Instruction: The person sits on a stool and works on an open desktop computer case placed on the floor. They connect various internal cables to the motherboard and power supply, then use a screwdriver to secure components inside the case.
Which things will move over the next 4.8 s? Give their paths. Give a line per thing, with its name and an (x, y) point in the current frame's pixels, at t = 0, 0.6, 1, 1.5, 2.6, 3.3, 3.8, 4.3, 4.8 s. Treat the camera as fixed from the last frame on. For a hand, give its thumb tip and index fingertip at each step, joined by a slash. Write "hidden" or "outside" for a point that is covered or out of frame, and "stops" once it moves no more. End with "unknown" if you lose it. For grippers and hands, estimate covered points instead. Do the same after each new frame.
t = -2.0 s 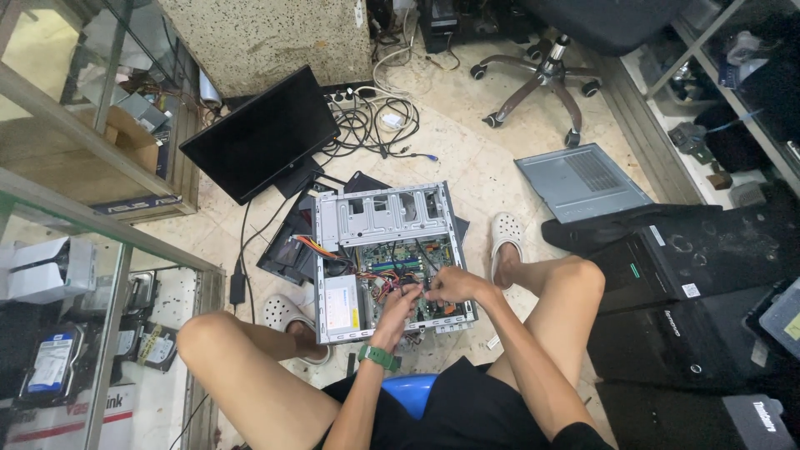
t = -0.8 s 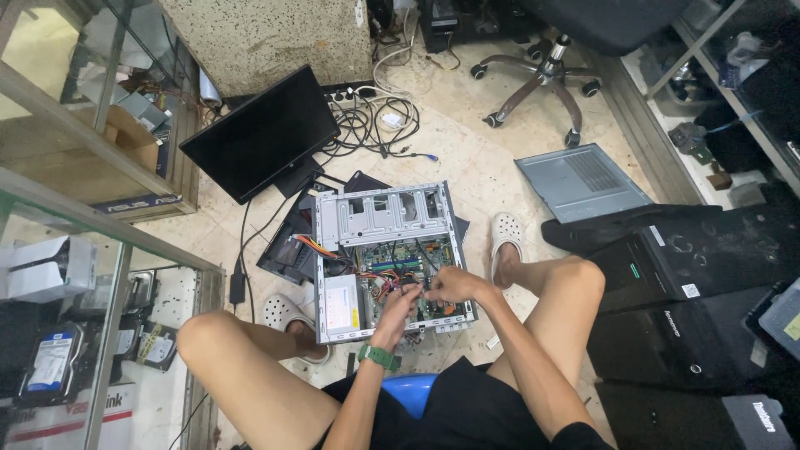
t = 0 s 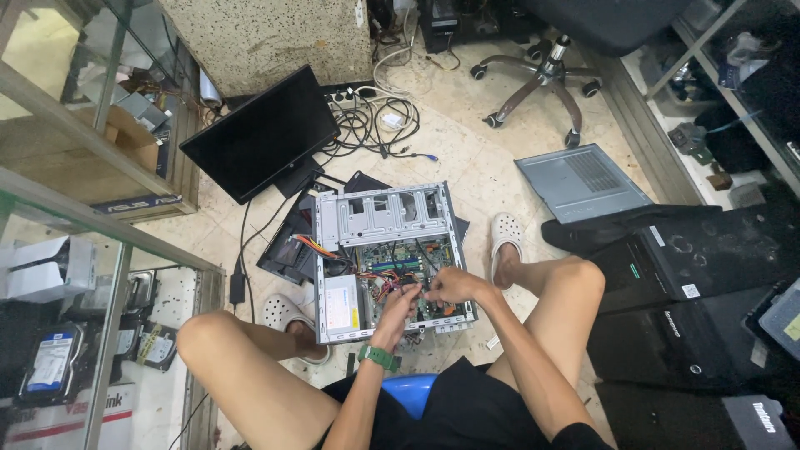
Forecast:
bundle of multicolored power cables: (402, 283) (402, 282) (402, 282) (402, 283) (402, 282) (396, 286) (391, 300) (390, 304) (390, 292)
left hand: (420, 286)/(424, 291) (419, 286)/(424, 290) (419, 287)/(424, 291) (420, 288)/(425, 290) (420, 288)/(425, 290) (402, 289)/(414, 285) (402, 305)/(414, 305) (398, 304)/(407, 301) (396, 303)/(409, 302)
right hand: (424, 300)/(435, 307) (425, 300)/(434, 307) (426, 300)/(435, 307) (428, 300)/(435, 307) (428, 302)/(435, 308) (415, 308)/(428, 319) (409, 324)/(414, 316) (396, 340)/(411, 319) (418, 308)/(424, 293)

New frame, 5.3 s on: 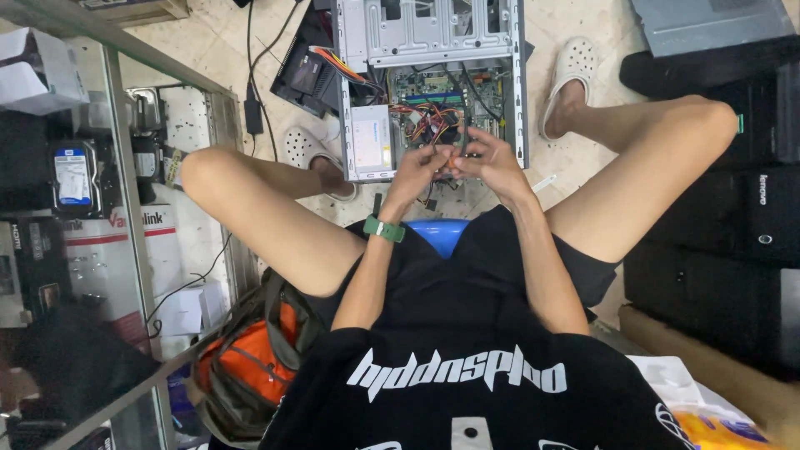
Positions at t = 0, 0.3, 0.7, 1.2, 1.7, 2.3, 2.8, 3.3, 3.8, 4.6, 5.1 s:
black cable with yellow connector: (478, 96) (478, 96) (478, 96) (478, 96) (478, 96) (468, 94) (455, 128) (450, 130) (453, 130) (453, 128) (460, 115)
left hand: (450, 150)/(454, 147) (450, 151)/(452, 142) (436, 141)/(449, 144) (435, 136)/(442, 141) (441, 149)/(450, 157) (432, 141)/(442, 153) (447, 140)/(448, 133) (446, 139)/(448, 123) stops
right hand: (453, 163)/(458, 132) (454, 161)/(455, 152) (446, 164)/(443, 153) (461, 110)/(463, 109) (481, 118)/(485, 110) (468, 117)/(472, 124) (447, 124)/(458, 114) (440, 126)/(453, 115) (441, 129)/(449, 117) (440, 130)/(450, 112) (452, 114)/(457, 98)

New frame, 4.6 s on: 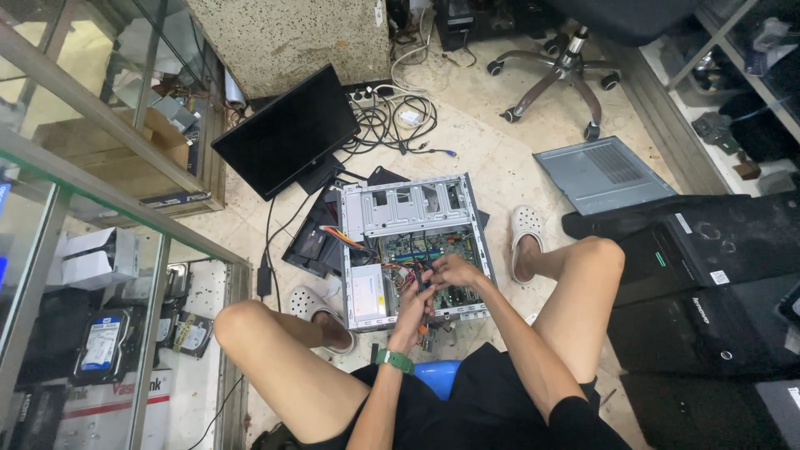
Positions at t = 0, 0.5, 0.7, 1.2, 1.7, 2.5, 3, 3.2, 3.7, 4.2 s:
black cable with yellow connector: (436, 279) (440, 268) (441, 266) (451, 254) stops
right hand: (426, 281)/(433, 267) (433, 268)/(436, 256) (435, 267)/(438, 255) (451, 248)/(455, 245) (448, 251)/(452, 249) (444, 245)/(447, 245) stops

